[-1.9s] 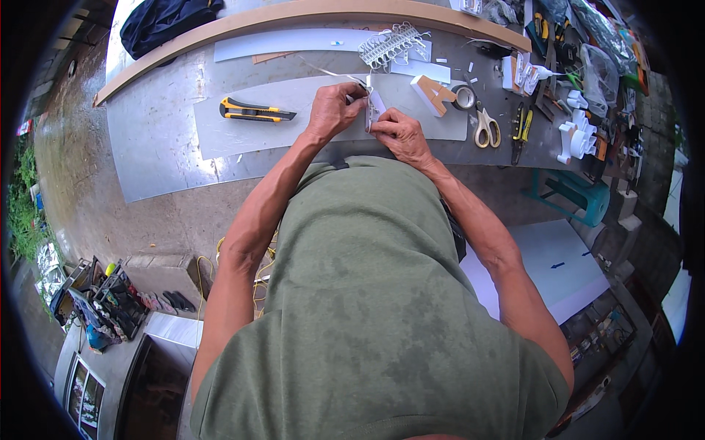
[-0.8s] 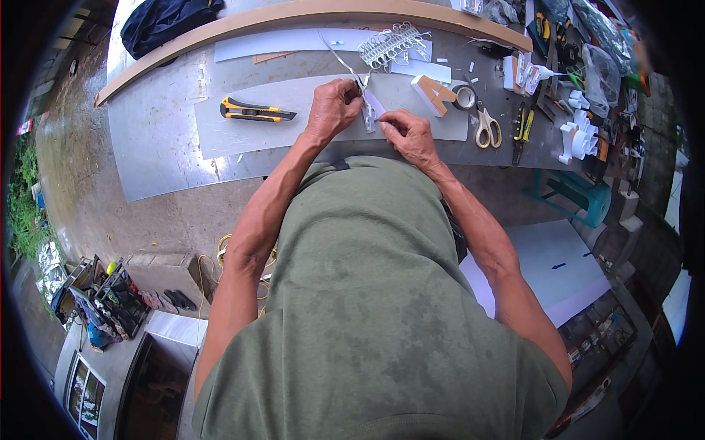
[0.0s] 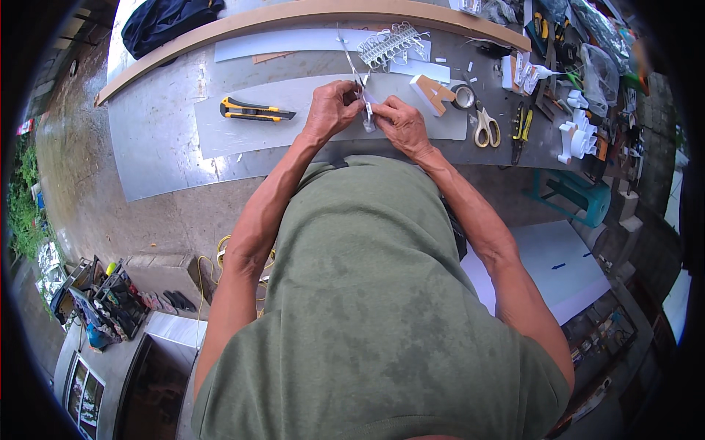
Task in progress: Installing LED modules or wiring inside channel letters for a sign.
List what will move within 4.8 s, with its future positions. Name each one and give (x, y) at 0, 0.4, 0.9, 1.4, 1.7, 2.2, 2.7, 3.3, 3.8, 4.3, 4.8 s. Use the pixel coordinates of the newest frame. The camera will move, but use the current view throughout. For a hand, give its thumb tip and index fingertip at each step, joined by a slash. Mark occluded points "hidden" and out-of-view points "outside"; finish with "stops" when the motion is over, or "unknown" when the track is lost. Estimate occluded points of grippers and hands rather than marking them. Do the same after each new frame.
left hand: (360, 102)/(359, 90) (359, 99)/(357, 91) (361, 98)/(357, 94) (362, 99)/(358, 93) (362, 99)/(358, 93) (361, 100)/(356, 92) (363, 104)/(359, 94) (367, 117)/(361, 94) stops
right hand: (375, 117)/(369, 109) (379, 110)/(379, 105) (368, 125)/(376, 120) (376, 123)/(380, 117) (376, 125)/(380, 119) (376, 124)/(377, 116) (369, 131)/(380, 127) (379, 108)/(382, 105) (377, 105)/(378, 101) (382, 108)/(384, 105) (382, 112)/(384, 107)

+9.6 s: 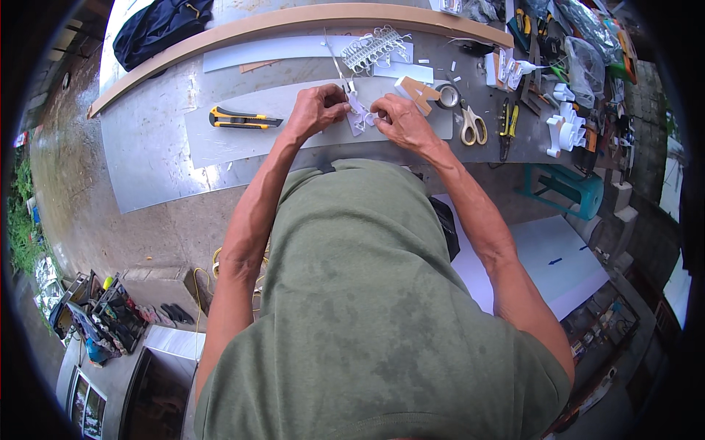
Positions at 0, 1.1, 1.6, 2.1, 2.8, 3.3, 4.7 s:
flat white letter A backing plate: (358, 115) (355, 114) (357, 117) (354, 113) (355, 114) (352, 119) (341, 108)
short LED module string with white lead wire: (354, 102) (340, 98) (341, 99) (329, 98) (347, 100) stops
left hand: (351, 111)/(344, 103) (343, 98)/(345, 99) (343, 98)/(344, 101) (330, 87)/(331, 94) (350, 99)/(337, 101) (347, 103)/(339, 95) (333, 109)/(332, 93)
right hand: (375, 121)/(374, 115) (350, 109)/(353, 102) (357, 105)/(358, 104) (348, 113)/(354, 91) (356, 120)/(361, 111) (357, 115)/(362, 114) (352, 108)/(346, 108)

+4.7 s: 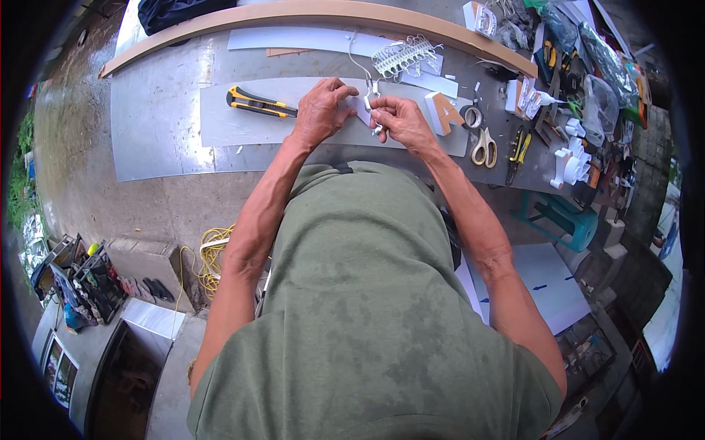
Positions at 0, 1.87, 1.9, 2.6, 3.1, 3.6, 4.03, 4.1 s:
short LED module string with white lead wire: (371, 102) (355, 105) stops

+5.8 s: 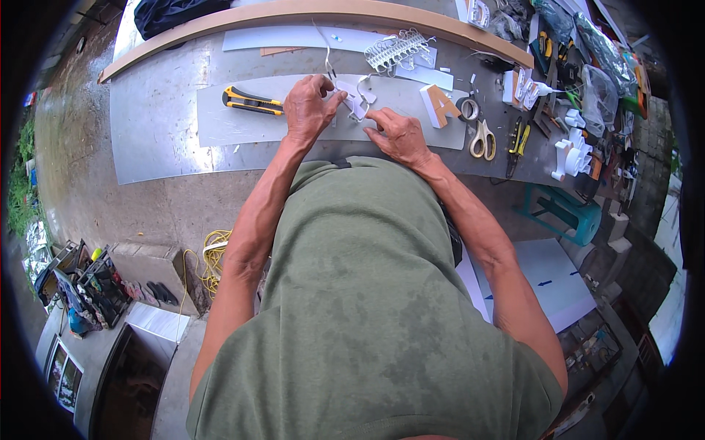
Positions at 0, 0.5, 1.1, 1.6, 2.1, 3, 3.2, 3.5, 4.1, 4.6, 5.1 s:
left hand: (346, 94)/(330, 89) (355, 110)/(346, 114) (356, 110)/(355, 113) (355, 112)/(357, 109) (356, 115)/(359, 114) (356, 114)/(358, 113) (357, 113)/(358, 112) (356, 115)/(358, 114) (351, 105)/(354, 110) (355, 104)/(354, 112) (341, 99)/(349, 80)
right hand: (369, 130)/(370, 118) (367, 122)/(369, 116) (369, 127)/(368, 122) (363, 115)/(364, 110) (359, 123)/(361, 119) (364, 119)/(364, 115) (364, 117)/(363, 113) (363, 118)/(365, 116) (411, 97)/(408, 80) (365, 127)/(370, 112) (370, 113)/(373, 111)

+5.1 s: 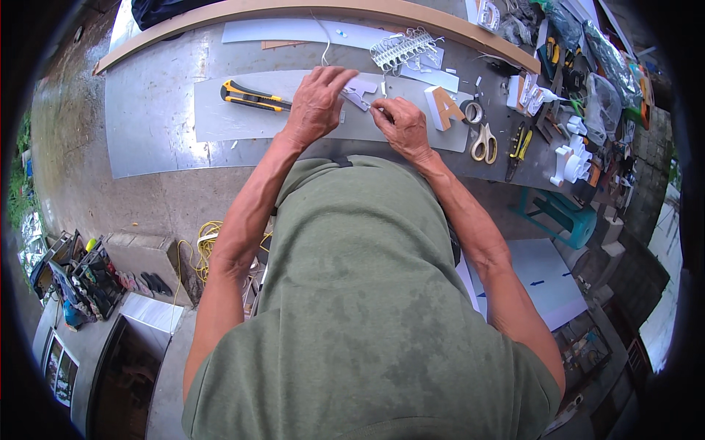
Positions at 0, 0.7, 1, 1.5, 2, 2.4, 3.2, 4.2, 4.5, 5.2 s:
left hand: (342, 96)/(351, 77) (346, 101)/(349, 94) (348, 105)/(355, 90) (351, 108)/(356, 96) (350, 107)/(354, 97) (350, 106)/(355, 97) (351, 106)/(356, 98) (352, 106)/(355, 98) (351, 107)/(356, 97) (355, 103)/(359, 90)

